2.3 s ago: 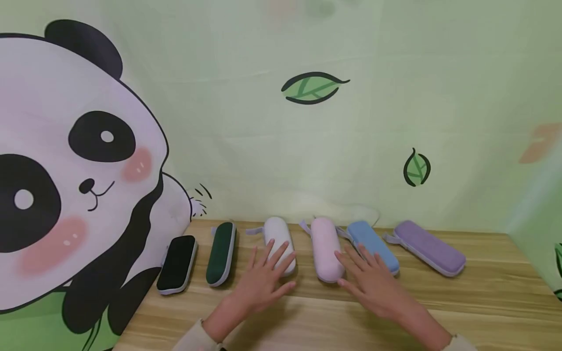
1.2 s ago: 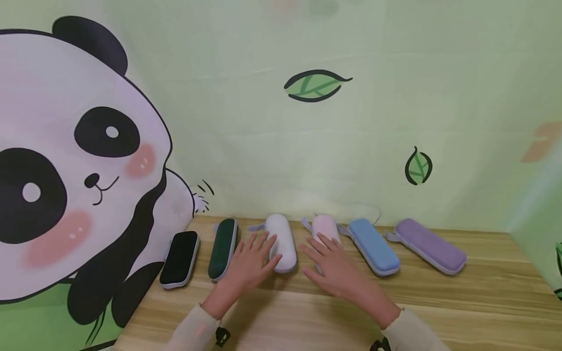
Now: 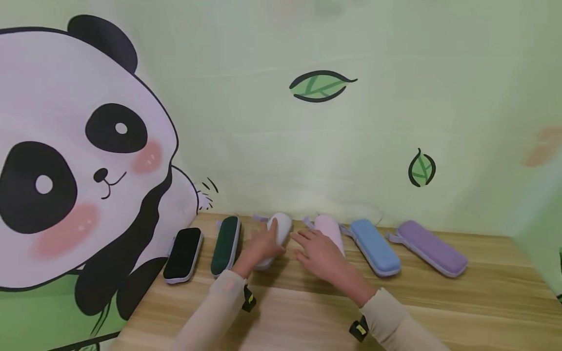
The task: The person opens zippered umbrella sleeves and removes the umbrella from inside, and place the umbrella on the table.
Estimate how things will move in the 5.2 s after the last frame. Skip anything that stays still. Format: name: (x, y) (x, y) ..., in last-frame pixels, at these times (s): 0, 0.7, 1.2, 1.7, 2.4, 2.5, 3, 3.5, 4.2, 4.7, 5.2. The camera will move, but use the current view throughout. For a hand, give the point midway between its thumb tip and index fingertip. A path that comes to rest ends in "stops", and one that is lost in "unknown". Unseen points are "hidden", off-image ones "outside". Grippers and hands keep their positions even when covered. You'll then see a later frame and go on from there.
white zippered umbrella case: (273, 241) (280, 260) (280, 270) (280, 272) (280, 270) (280, 270) (280, 266) (280, 264) (280, 266) (281, 274) (282, 270)
left hand: (274, 229) (282, 256) (279, 269) (280, 272) (281, 267) (282, 264) (283, 262) (281, 253) (285, 250) (289, 277) (290, 272)
right hand: (288, 238) (301, 235) (294, 245) (294, 248) (299, 246) (301, 244) (306, 243) (308, 248) (297, 257) (295, 247) (298, 254)

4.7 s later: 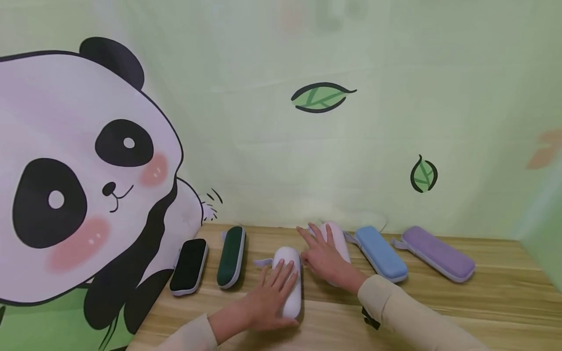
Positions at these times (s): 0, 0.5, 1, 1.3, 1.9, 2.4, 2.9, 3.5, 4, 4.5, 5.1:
white zippered umbrella case: (286, 283) (287, 279) (286, 266) (287, 267) (288, 297) (285, 291) (280, 287) (284, 280) stops
left hand: (295, 286) (295, 280) (294, 266) (295, 263) (284, 288) (284, 290) (285, 271) (288, 264) (289, 263) (284, 246) (290, 258)
right hand: (300, 255) (303, 262) (307, 276) (303, 283) (313, 265) (304, 256) (300, 266) (295, 282) (294, 286) (306, 248) (313, 243)

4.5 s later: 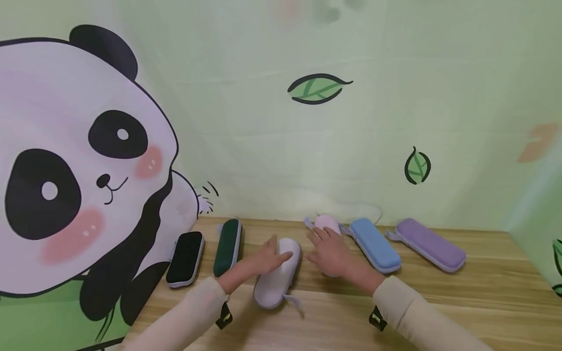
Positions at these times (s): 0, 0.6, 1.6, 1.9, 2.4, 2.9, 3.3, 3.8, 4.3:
left hand: (280, 239) (286, 250) (286, 284) (292, 255) (290, 257) (285, 255) (273, 249) (287, 255) (261, 244)

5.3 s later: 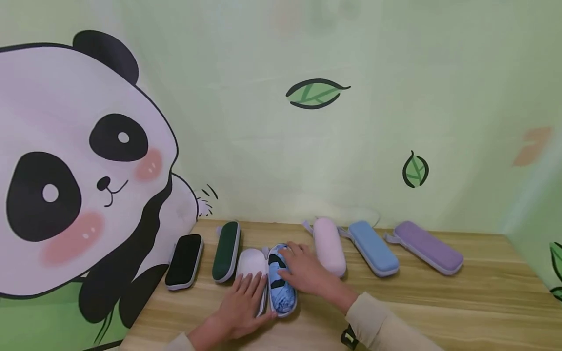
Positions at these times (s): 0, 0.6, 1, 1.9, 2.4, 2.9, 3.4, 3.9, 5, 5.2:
white zippered umbrella case: (267, 281) (266, 281) (269, 280) (268, 280) (267, 281) (264, 278) (264, 255) (266, 240) stops
folded blue and black umbrella: (281, 280) (282, 280) (286, 280) (304, 276) (304, 281) (306, 280) (301, 264) (301, 247) (303, 242) (303, 242)
left hand: (269, 285) (270, 285) (269, 282) (271, 285) (272, 275) (297, 268) (293, 255) (293, 239) stops
right hand: (276, 254) (275, 266) (277, 264) (298, 257) (299, 253) (324, 244) (330, 246) (330, 248) (320, 255) (314, 255)

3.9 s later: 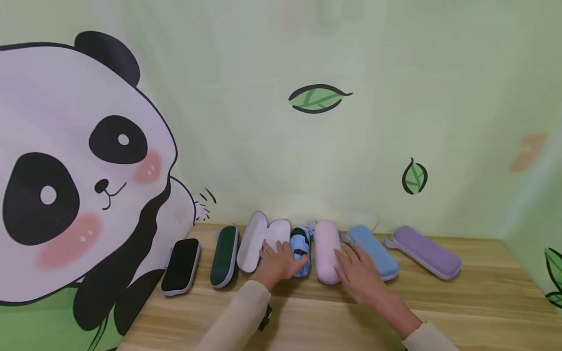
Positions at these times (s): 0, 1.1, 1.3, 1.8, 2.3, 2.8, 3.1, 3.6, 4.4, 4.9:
dark green zippered umbrella case: (225, 256) (225, 256) (225, 256) (225, 256) (225, 256) (224, 257) (224, 256) (219, 266) (221, 307) (263, 318)
left hand: (292, 243) (294, 241) (293, 240) (274, 240) (230, 250) (227, 241) (228, 240) (226, 252) (225, 300) (260, 313)
right hand: (329, 252) (320, 259) (314, 259) (297, 259) (275, 268) (258, 273) (256, 273) (263, 272) (275, 277) (282, 286)

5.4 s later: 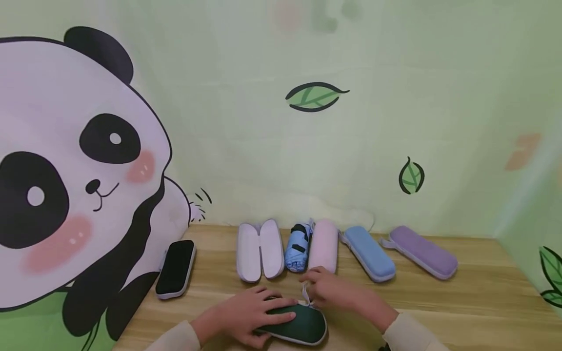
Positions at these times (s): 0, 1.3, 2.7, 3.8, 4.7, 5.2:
dark green zippered umbrella case: (289, 321) (294, 309) (299, 311) (296, 305) (305, 293) (305, 296)
left hand: (280, 315) (290, 298) unknown
right hand: (305, 294) (327, 295) (308, 290) (321, 293) (337, 303) (337, 300)

